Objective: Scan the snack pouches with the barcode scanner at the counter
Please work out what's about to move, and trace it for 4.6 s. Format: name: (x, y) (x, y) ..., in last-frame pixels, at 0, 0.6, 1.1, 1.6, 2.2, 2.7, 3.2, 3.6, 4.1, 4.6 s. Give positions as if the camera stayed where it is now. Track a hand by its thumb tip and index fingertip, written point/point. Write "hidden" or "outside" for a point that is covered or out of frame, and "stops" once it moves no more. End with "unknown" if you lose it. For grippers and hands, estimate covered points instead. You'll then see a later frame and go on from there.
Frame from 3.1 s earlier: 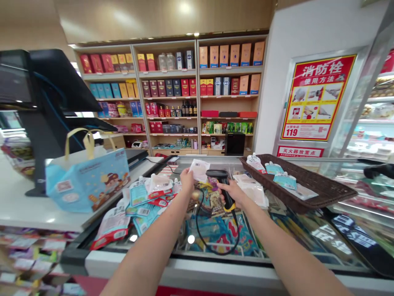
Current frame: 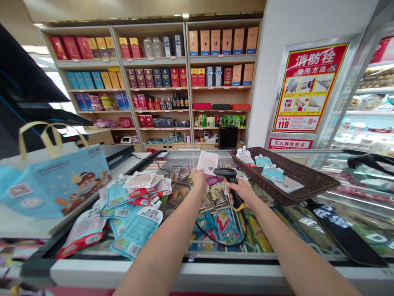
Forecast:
black and yellow barcode scanner: (232, 184) (171, 192) (190, 186) (247, 174) (246, 175) (244, 177) (243, 178) (238, 177) (185, 186) (187, 187)
small white snack pouch: (207, 162) (142, 177) (133, 181) stops
small white snack pouch: hidden hidden hidden (230, 172) (226, 164) (219, 158) (219, 159) (211, 159) (156, 173) (164, 189)
left hand: (204, 169)/(201, 162) (131, 182)/(130, 169) (162, 172)/(163, 163) (233, 174)/(226, 173) (219, 167)/(219, 169) (213, 164)/(212, 164) (213, 165)/(213, 165) (203, 162)/(204, 161) (149, 174)/(153, 168) (156, 174)/(159, 168)
right hand: (223, 183)/(227, 185) (159, 191)/(167, 192) (180, 184)/(185, 185) (237, 172)/(241, 174) (237, 172)/(240, 173) (234, 176)/(240, 177) (234, 177)/(240, 179) (229, 176)/(233, 178) (175, 185)/(181, 187) (177, 186)/(183, 189)

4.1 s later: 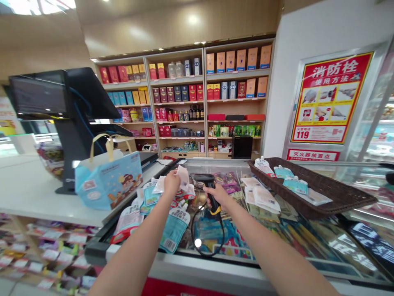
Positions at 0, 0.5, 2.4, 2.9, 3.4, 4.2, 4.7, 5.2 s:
black and yellow barcode scanner: (210, 190) (212, 191) (265, 186) (264, 186) (256, 188) (205, 196) (235, 194) (275, 184)
small white snack pouch: (183, 177) (190, 191) stops
small white snack pouch: hidden hidden (241, 168) (232, 168) (223, 168) (168, 183) stops
left hand: (176, 177)/(179, 173) (183, 179)/(185, 173) (235, 171)/(234, 171) unknown
right hand: (201, 188)/(206, 191) (203, 190)/(208, 192) (256, 184)/(260, 185) (255, 184)/(259, 186) (246, 186)/(252, 189) (195, 196)/(200, 196) (226, 193)/(231, 195) (265, 182)/(269, 184)

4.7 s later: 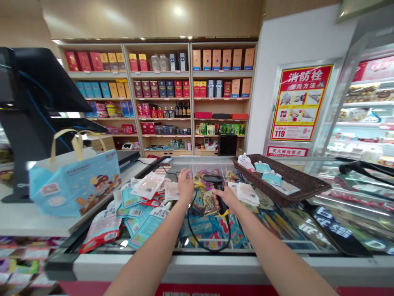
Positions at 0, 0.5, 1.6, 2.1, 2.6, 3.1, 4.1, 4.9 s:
black and yellow barcode scanner: (219, 190) (254, 179) (253, 186) (251, 187) (231, 185) (198, 191) (252, 181) (251, 185)
small white snack pouch: hidden hidden (225, 175) (225, 175) (210, 174) (149, 180) (141, 183) (141, 183)
small white snack pouch: hidden hidden hidden hidden hidden hidden (239, 187) (230, 179)
left hand: (189, 178)/(192, 171) (245, 188)/(239, 183) (217, 173)/(217, 173) (217, 173)/(218, 174) (202, 169)/(202, 169) (141, 176)/(136, 173) (241, 190)/(233, 188) unknown
right hand: (210, 190)/(215, 192) (246, 178)/(249, 179) (244, 186)/(249, 189) (242, 187)/(248, 190) (223, 185)/(227, 187) (189, 192)/(195, 193) (242, 180)/(247, 183) (242, 184)/(246, 185)

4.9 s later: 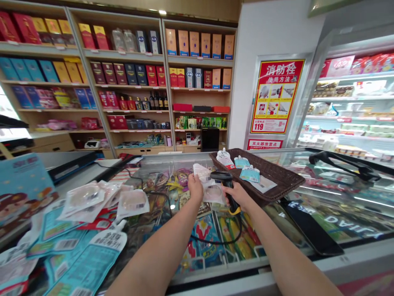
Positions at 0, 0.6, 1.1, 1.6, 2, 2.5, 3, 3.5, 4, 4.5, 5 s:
black and yellow barcode scanner: (228, 187) (226, 190) (223, 190) (179, 196) (159, 201) (206, 186) (230, 185) (230, 186) (228, 187) (221, 190) (157, 198)
small white snack pouch: (206, 181) (200, 175) (196, 174) (124, 177) (91, 194) (91, 194) (91, 194) (91, 194) (91, 194) (91, 194) hidden
small white snack pouch: (214, 195) (214, 195) (214, 195) (214, 195) (214, 195) (216, 193) (217, 191) (207, 173) (208, 174) (200, 173) (112, 179)
right hand: (218, 187)/(223, 188) (217, 191)/(223, 194) (214, 190)/(218, 193) (168, 199)/(176, 200) (146, 204)/(155, 203) (197, 187)/(202, 190) (220, 183)/(225, 186) (219, 186)/(223, 186) (219, 188)/(223, 189) (210, 191)/(215, 191) (144, 201)/(154, 200)

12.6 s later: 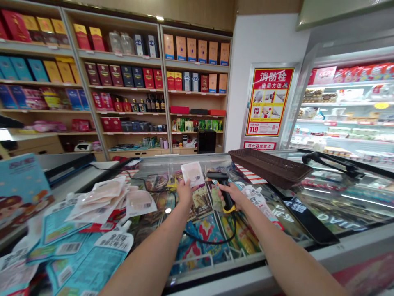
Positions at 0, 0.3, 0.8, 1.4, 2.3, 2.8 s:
black and yellow barcode scanner: (223, 187) (221, 189) (223, 190) (194, 188) (196, 187) (235, 173)
small white snack pouch: (193, 173) (194, 174) (195, 174) (156, 171) (149, 186) (144, 197)
left hand: (190, 180)/(190, 177) (192, 179)/(192, 176) (192, 179)/(193, 177) (153, 175)/(155, 173) (155, 176)/(156, 170) unknown
right hand: (216, 186)/(217, 187) (213, 189)/(217, 191) (214, 192)/(219, 195) (183, 189)/(188, 191) (186, 186)/(192, 189) (228, 171)/(229, 172)

